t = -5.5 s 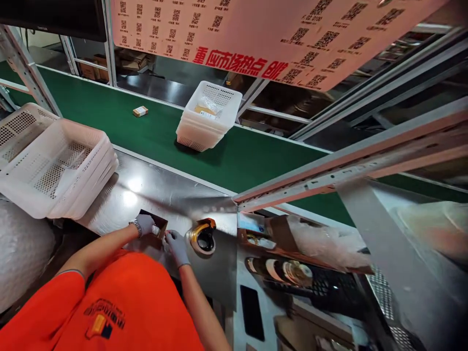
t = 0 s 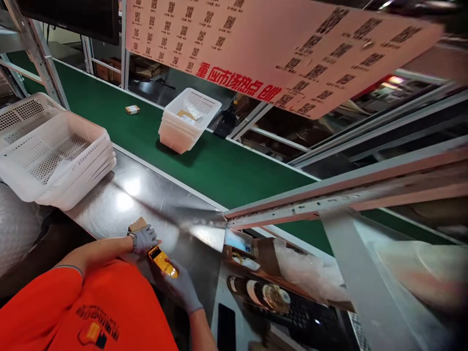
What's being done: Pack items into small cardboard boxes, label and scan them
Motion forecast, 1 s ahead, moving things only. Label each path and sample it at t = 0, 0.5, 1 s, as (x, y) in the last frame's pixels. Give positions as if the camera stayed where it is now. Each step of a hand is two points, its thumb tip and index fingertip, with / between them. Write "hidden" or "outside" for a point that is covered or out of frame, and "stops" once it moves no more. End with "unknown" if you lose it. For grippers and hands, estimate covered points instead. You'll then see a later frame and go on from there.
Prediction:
small brown cardboard box: (139, 229) (144, 241) (132, 226)
yellow tape dispenser: (163, 262) (162, 252) (150, 233)
left hand: (143, 255)/(160, 246) (142, 254)/(158, 235) (122, 229)/(133, 215)
right hand: (161, 273)/(163, 262) (162, 263)/(163, 252) (150, 242)/(150, 232)

